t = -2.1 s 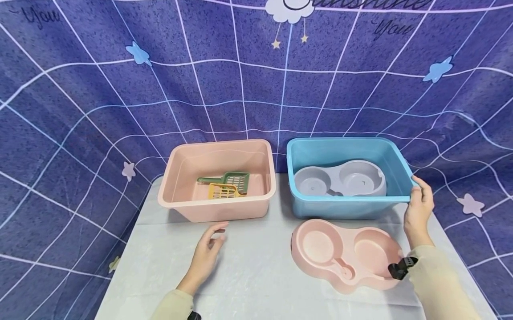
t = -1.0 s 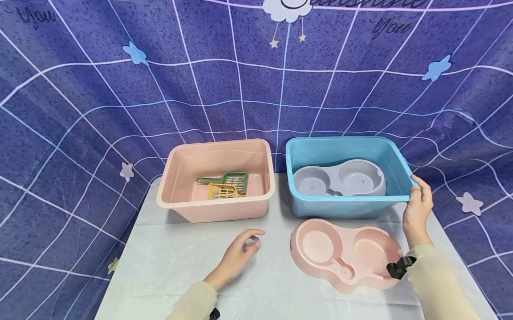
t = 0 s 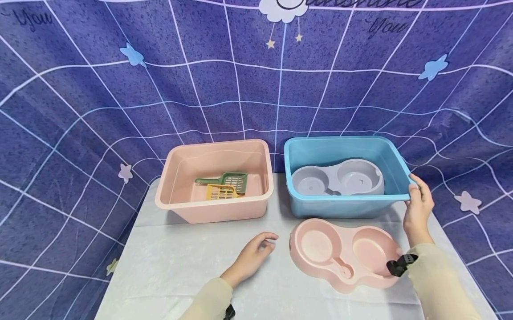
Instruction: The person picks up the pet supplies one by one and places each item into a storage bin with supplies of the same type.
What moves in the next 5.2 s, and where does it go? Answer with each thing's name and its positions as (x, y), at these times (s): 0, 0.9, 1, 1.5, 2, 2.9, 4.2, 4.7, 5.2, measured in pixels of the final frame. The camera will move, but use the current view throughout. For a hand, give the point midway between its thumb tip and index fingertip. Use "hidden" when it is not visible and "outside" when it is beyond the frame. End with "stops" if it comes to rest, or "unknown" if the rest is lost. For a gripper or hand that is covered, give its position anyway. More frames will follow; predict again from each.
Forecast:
left hand: (270, 240) (283, 241) (285, 241) (288, 237) (290, 234) (293, 232) (293, 232) (289, 228) (286, 225)

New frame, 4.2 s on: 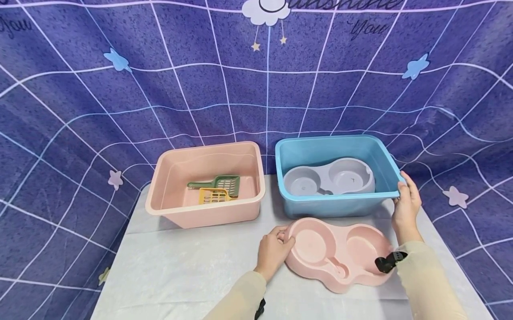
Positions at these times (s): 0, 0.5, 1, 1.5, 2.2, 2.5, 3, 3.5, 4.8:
pink double pet bowl: (338, 254) (335, 252) (331, 252) (329, 252) (326, 252) (322, 252) (315, 251) (313, 248) (315, 235)
left hand: (286, 233) (282, 229) (279, 226) (277, 223) (275, 224) (274, 223) (269, 221) (269, 221) (271, 211)

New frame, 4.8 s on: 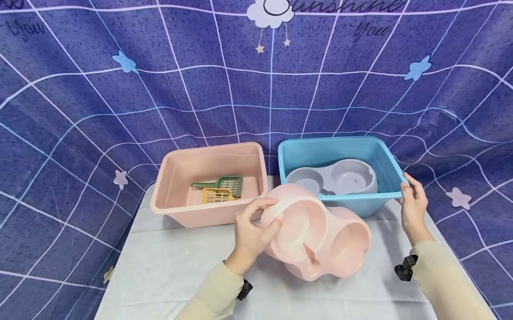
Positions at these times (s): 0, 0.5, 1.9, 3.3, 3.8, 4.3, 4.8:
pink double pet bowl: (318, 233) (318, 223) (329, 172) (334, 159) (339, 162) stops
left hand: (274, 210) (274, 199) (269, 145) (281, 136) (289, 142) (297, 144) (295, 150)

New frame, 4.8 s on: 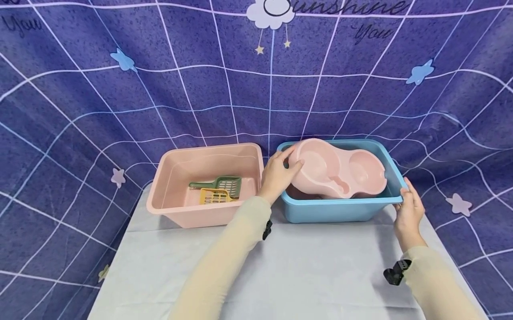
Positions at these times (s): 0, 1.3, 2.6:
left hand: (294, 152) (287, 166) (279, 178)

